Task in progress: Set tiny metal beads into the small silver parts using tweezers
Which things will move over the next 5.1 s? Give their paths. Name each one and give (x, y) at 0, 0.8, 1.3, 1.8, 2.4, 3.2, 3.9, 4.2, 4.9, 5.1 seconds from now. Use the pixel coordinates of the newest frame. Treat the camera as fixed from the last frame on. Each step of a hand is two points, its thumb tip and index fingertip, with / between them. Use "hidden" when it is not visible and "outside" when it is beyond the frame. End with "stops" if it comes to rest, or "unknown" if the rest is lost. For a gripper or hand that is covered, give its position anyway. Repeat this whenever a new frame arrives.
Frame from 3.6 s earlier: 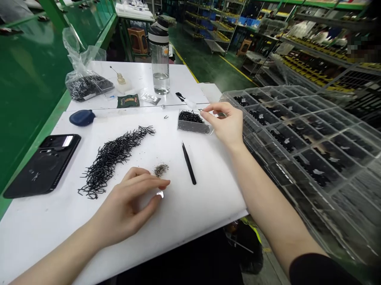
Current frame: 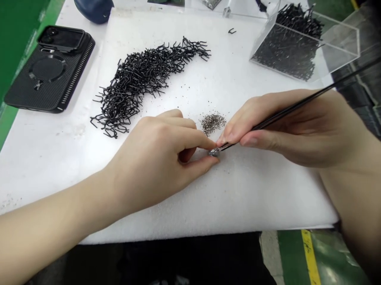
black tweezers: (292, 108) (284, 104) (288, 102) (289, 102) (289, 102) (286, 104) stops
right hand: (238, 143)/(233, 142) (237, 133)/(233, 137) (239, 135)/(233, 139) (236, 135)/(234, 140) (237, 133)/(235, 138) (236, 135)/(231, 138) (236, 136)/(232, 140) (238, 135)/(235, 138) (238, 136)/(233, 139) (240, 136)/(234, 139)

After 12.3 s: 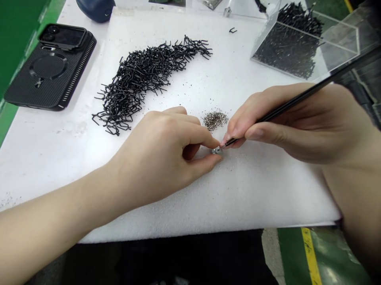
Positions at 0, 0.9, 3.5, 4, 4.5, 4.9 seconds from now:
black tweezers: (296, 100) (299, 97) (295, 150) stops
small silver metal part: (217, 150) (217, 150) (205, 148) (204, 142) (206, 147) (202, 146)
left hand: (216, 156)/(219, 156) (214, 158)/(218, 156) (208, 153)/(204, 137) (207, 153)/(203, 137) (208, 155)/(204, 139) (207, 154)/(203, 141)

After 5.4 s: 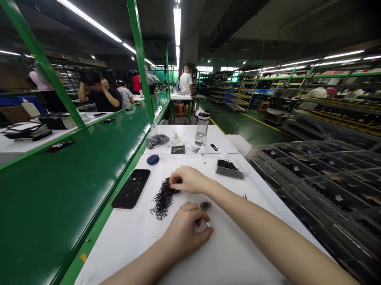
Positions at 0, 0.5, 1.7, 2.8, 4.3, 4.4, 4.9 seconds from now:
small silver metal part: (209, 224) (208, 223) (200, 207) (203, 199) (204, 201) (204, 202) (205, 206)
small black U-shaped piece: hidden (170, 183) (208, 197) (208, 199) (208, 201) (209, 202) (211, 207)
left hand: (212, 228)/(207, 222) (212, 227)/(207, 224) (201, 210)/(202, 205) (207, 203)/(206, 198) (210, 206)/(206, 200) (210, 207)/(206, 201) (210, 212)/(206, 204)
right hand: (168, 187)/(166, 180) (168, 185)/(166, 179) (210, 196)/(208, 188) (213, 201)/(209, 200) (212, 205)/(211, 188) (213, 206)/(211, 191) (213, 211)/(211, 203)

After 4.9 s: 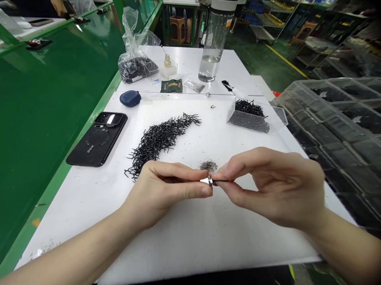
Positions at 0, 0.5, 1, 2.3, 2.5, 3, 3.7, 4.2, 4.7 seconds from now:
small silver metal part: (207, 181) (207, 179) (207, 175) (214, 191) stops
small black U-shaped piece: (218, 182) (219, 179) (219, 176) (223, 152) (223, 151) (222, 156) (222, 160) (217, 174) (216, 170)
left hand: (216, 191)/(209, 176) (215, 190)/(208, 175) (216, 184)/(209, 169) (205, 188)/(219, 159) (204, 189)/(221, 158) (196, 186)/(225, 164) (197, 181)/(223, 164) (209, 180)/(225, 181) (209, 176)/(222, 176)
right hand: (220, 184)/(222, 179) (221, 182)/(222, 181) (219, 178)/(230, 172) (227, 150)/(231, 134) (225, 152)/(229, 135) (218, 161)/(227, 139) (220, 160)/(217, 141) (214, 174)/(206, 152) (216, 170)/(219, 145)

